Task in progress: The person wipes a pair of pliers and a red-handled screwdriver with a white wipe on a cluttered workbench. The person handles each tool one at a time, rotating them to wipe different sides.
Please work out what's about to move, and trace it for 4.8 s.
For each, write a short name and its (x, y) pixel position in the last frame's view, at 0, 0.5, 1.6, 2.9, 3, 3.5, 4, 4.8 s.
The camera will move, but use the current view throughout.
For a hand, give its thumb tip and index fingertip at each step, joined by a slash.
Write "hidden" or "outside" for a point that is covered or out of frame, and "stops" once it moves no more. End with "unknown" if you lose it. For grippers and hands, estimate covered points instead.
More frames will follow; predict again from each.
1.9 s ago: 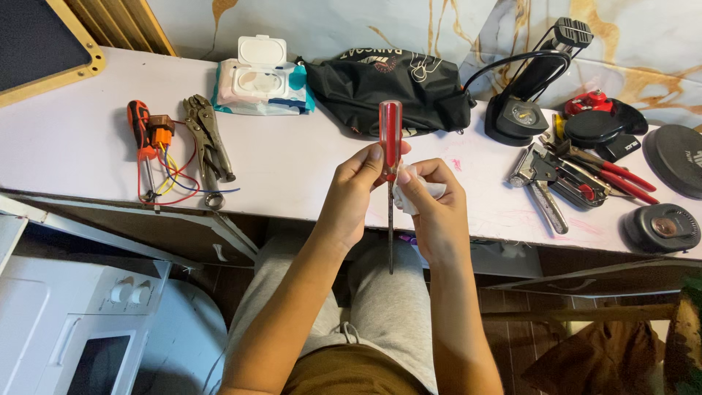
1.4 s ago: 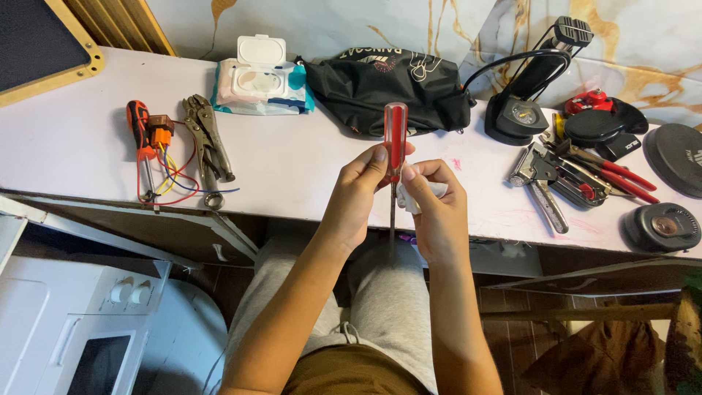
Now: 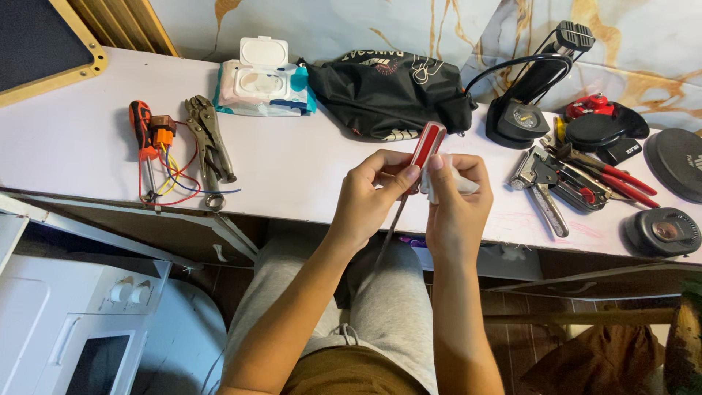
red-handled screwdriver: (409, 189) (402, 178) (399, 185) (385, 173) (386, 174) (391, 174) stops
white wipe: (448, 182) (435, 174) (442, 162) (415, 177) (416, 177) (422, 178) stops
left hand: (416, 168)/(417, 161) (403, 157)/(404, 152) (403, 163)/(403, 161) (377, 151)/(382, 148) (379, 150)/(383, 147) (395, 156)/(394, 145) (388, 151)/(396, 144) (386, 150)/(394, 145)
right hand: (443, 160)/(445, 164) (416, 170)/(423, 157) (421, 154)/(429, 151) (394, 169)/(401, 169) (395, 169)/(402, 170) (400, 168)/(407, 171) stops

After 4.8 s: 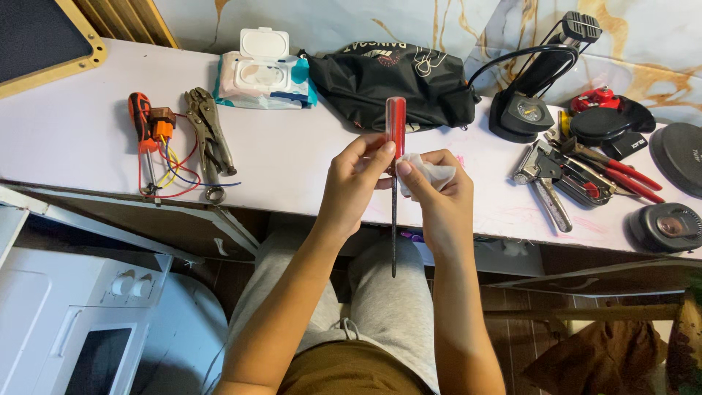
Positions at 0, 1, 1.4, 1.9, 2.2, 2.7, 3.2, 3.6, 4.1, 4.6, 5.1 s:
red-handled screwdriver: (395, 171) (394, 173) (394, 172) (395, 175) (397, 176) (399, 178) (411, 191) (403, 185) (401, 186) (394, 182) (392, 180)
white wipe: (426, 174) (425, 176) (425, 179) (427, 180) (428, 179) (433, 180) (460, 153) (441, 164) (444, 143) (431, 156) (432, 149)
left hand: (390, 144)/(398, 139) (388, 147)/(398, 142) (397, 149)/(396, 138) (395, 151)/(400, 142) (391, 150)/(403, 141) (401, 155)/(403, 146) (413, 169)/(421, 159) (401, 159)/(411, 151) (400, 158)/(410, 152) (392, 149)/(403, 143) (391, 151)/(403, 142)
right hand: (405, 165)/(412, 170) (407, 166)/(412, 168) (403, 167)/(412, 174) (408, 166)/(414, 175) (412, 165)/(416, 173) (415, 163)/(420, 173) (447, 134)/(451, 148) (421, 149)/(427, 159) (426, 127)/(431, 138) (410, 142)/(416, 152) (412, 135)/(416, 145)

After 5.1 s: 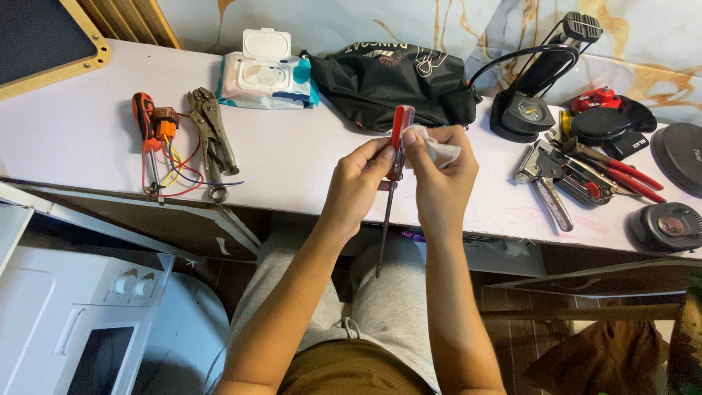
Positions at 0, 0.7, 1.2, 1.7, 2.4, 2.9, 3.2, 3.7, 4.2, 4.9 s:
white wipe: (433, 147) (438, 137) (432, 148) (446, 133) (450, 131) (422, 157) (436, 147) (417, 153) (438, 140) (431, 152)
left hand: (393, 148)/(405, 140) (396, 153)/(408, 147) (399, 152)/(405, 142) (403, 157)/(411, 150) (404, 161)/(412, 152) (387, 148)/(396, 135) (399, 157)/(405, 146) (391, 152)/(399, 141) (400, 155)/(410, 150) (388, 147)/(405, 140)
right hand: (413, 133)/(417, 143) (419, 121)/(424, 131) (413, 133)/(416, 141) (429, 120)/(431, 127) (431, 119)/(435, 126) (405, 158)/(409, 143) (419, 139)/(434, 132) (405, 156)/(410, 144) (425, 136)/(436, 123) (414, 148)/(421, 143)

